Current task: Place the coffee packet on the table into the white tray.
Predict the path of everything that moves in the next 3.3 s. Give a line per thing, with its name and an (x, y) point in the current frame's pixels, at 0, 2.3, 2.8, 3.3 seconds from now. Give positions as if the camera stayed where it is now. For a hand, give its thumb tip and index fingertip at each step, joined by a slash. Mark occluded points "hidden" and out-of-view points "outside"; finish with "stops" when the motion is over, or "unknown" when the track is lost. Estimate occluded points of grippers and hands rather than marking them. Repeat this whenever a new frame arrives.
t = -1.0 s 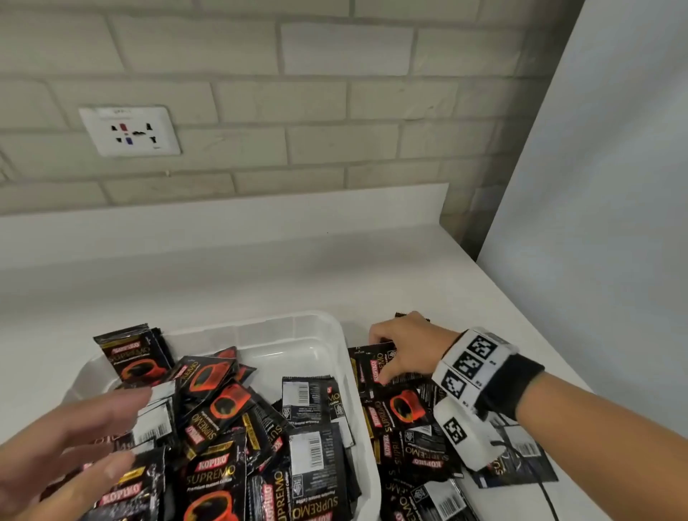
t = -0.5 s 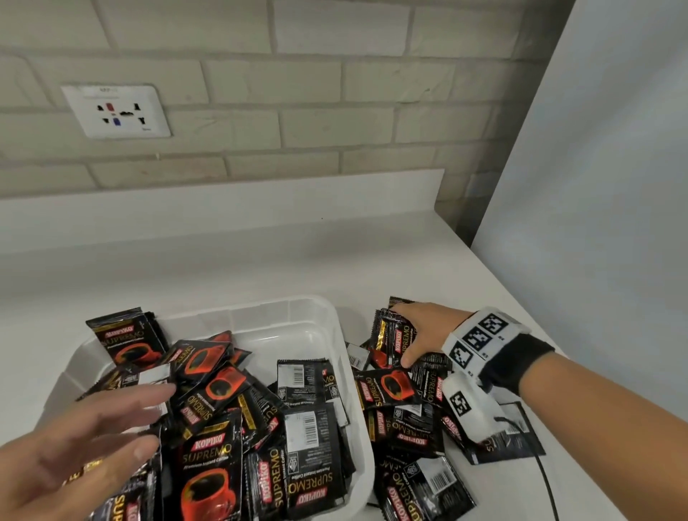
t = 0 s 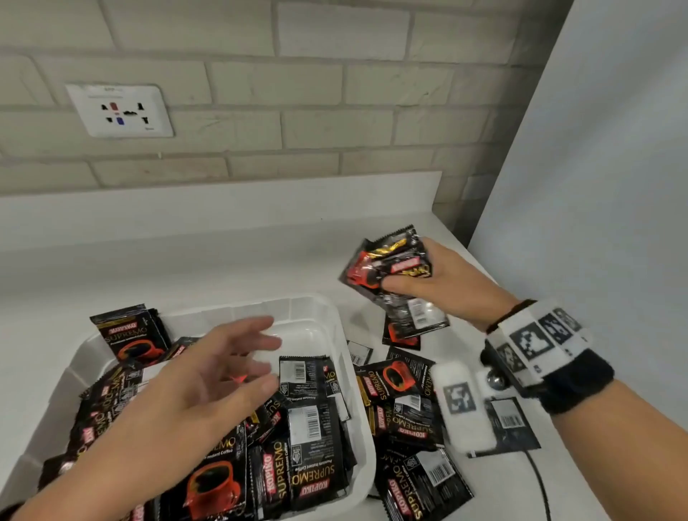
bunch of black coffee packets: (400, 397) (413, 427) (421, 411) (341, 328)
right hand: (376, 281)/(380, 249) (394, 459)/(386, 390) (398, 429)/(391, 389) (329, 324)/(331, 301)

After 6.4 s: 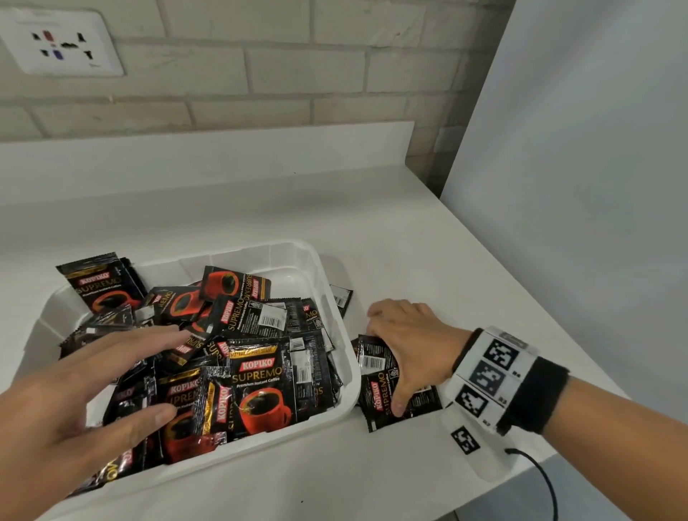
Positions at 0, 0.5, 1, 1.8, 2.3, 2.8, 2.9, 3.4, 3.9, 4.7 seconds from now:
white plastic tray: (193, 360) (193, 360) (193, 360) (193, 360) (193, 360) (193, 360) (193, 360) (193, 360) (180, 367) (226, 372)
bunch of black coffee packets: (389, 381) (389, 386) (363, 257) (169, 398) stops
black coffee packet: (341, 299) (341, 299) (341, 299) (341, 294) (341, 291) (328, 253) (283, 324) (286, 375) (340, 392) (340, 392)
right hand: (387, 414)/(361, 332) (379, 417)/(379, 365) (347, 275)/(353, 221) (286, 283)/(275, 254) (329, 305)/(323, 283) (349, 255)/(347, 249) (302, 323)/(299, 314) (292, 388)/(276, 363) (326, 367)/(317, 313) (365, 319)/(344, 289)

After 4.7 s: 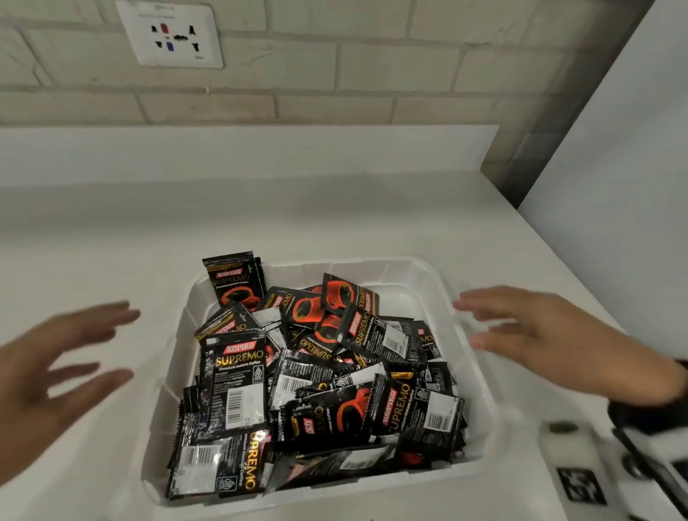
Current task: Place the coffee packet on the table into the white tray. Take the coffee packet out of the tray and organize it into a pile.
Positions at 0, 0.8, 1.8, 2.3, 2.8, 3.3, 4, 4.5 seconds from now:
large bunch of black coffee packets: (403, 365) (403, 365) (403, 365) (419, 374) (433, 388) (440, 386) (463, 327) (458, 266)
left hand: (84, 399)/(72, 355) (276, 350)/(319, 313) (366, 420)/(397, 339) (392, 446)/(425, 356) (329, 490)/(379, 400) (380, 408)/(407, 301) (377, 421)/(393, 334) (391, 376)/(376, 276)
right hand: (456, 342)/(436, 307) (301, 338)/(301, 320) (402, 353)/(386, 335) (408, 353)/(393, 340) (425, 410)/(401, 363) (432, 390)/(405, 349) (473, 328)/(464, 295) (478, 297)/(454, 257)

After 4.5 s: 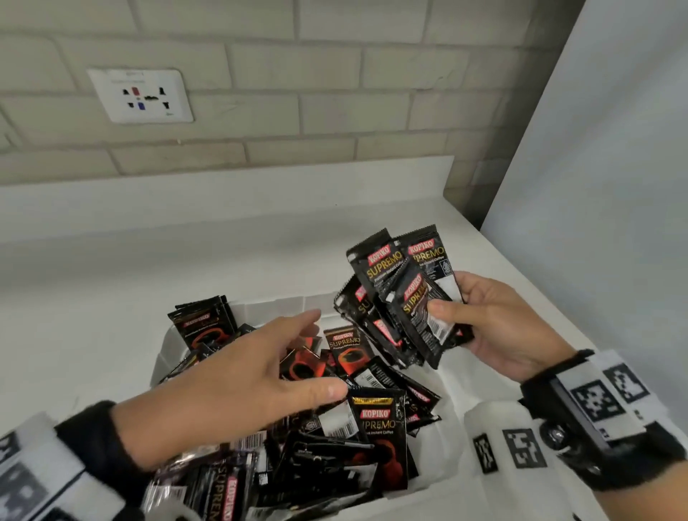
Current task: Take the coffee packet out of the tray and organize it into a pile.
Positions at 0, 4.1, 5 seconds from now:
large bunch of black coffee packets: (400, 295) (132, 363) (212, 307)
black coffee packet: hidden (135, 401) (262, 342)
black coffee packet: hidden (107, 303) (244, 265)
left hand: (347, 402)/(340, 308) (122, 388)/(105, 345) (287, 338)/(284, 300)
right hand: (432, 319)/(413, 283) (357, 291)/(364, 283) (254, 330)/(279, 281)

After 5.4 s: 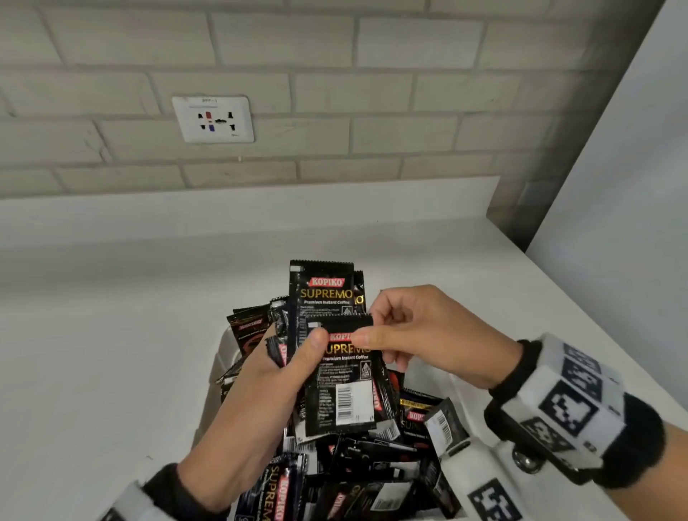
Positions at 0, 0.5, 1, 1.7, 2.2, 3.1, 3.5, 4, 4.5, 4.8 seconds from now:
large bunch of black coffee packets: (328, 349) (276, 332) (249, 330) (249, 341) (258, 341) (324, 360) (332, 369) (277, 343) (265, 335) (259, 333)
black coffee packet: (340, 374) (435, 285) (445, 283) (403, 318) stops
black coffee packet: (323, 292) (258, 292) (235, 292) (238, 303) (249, 304) (339, 325) (358, 313) (423, 244) (463, 299) (433, 300)
left hand: (332, 331)/(341, 323) (268, 312)/(292, 311) (258, 321)/(276, 321) (246, 330)/(277, 342) (272, 320)/(276, 321) (366, 343)/(341, 319) (364, 376)/(359, 338) (294, 374)/(293, 326) (281, 381)/(289, 325) (275, 379)/(282, 324)
right hand: (345, 340)/(367, 337) (456, 268)/(458, 263) (444, 267)/(438, 269) (385, 303)/(391, 295) (384, 297)/(387, 285) (341, 278)/(357, 269) (354, 299)/(361, 295) (434, 222)/(429, 229) (473, 270)/(445, 264) (456, 278)/(426, 275)

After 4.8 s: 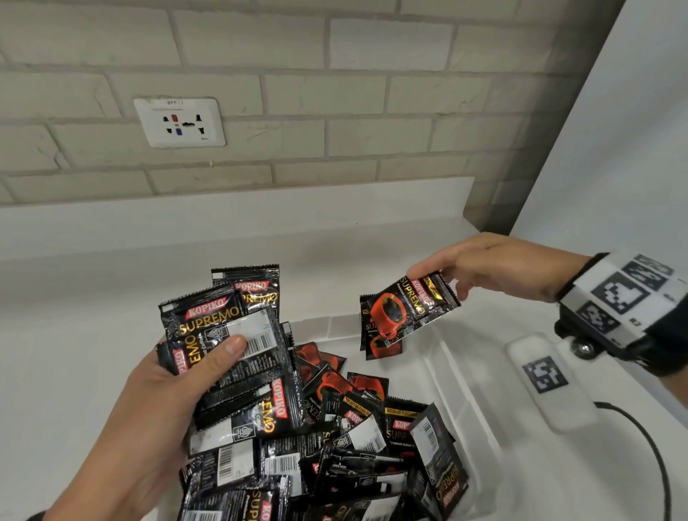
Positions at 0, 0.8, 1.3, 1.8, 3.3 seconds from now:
large bunch of black coffee packets: (231, 354) (240, 356) (246, 356) (247, 356) (249, 364)
black coffee packet: (414, 306) (380, 327) (383, 342) (384, 334) (385, 321)
left hand: (247, 409)/(258, 341) (260, 404)/(263, 341) (263, 401)/(269, 343) (268, 407)/(273, 342) (268, 395)/(264, 333)
right hand: (436, 284)/(406, 282) (375, 313)/(365, 318) (375, 316)/(365, 318) (386, 362)/(365, 356) (372, 369)/(358, 364)

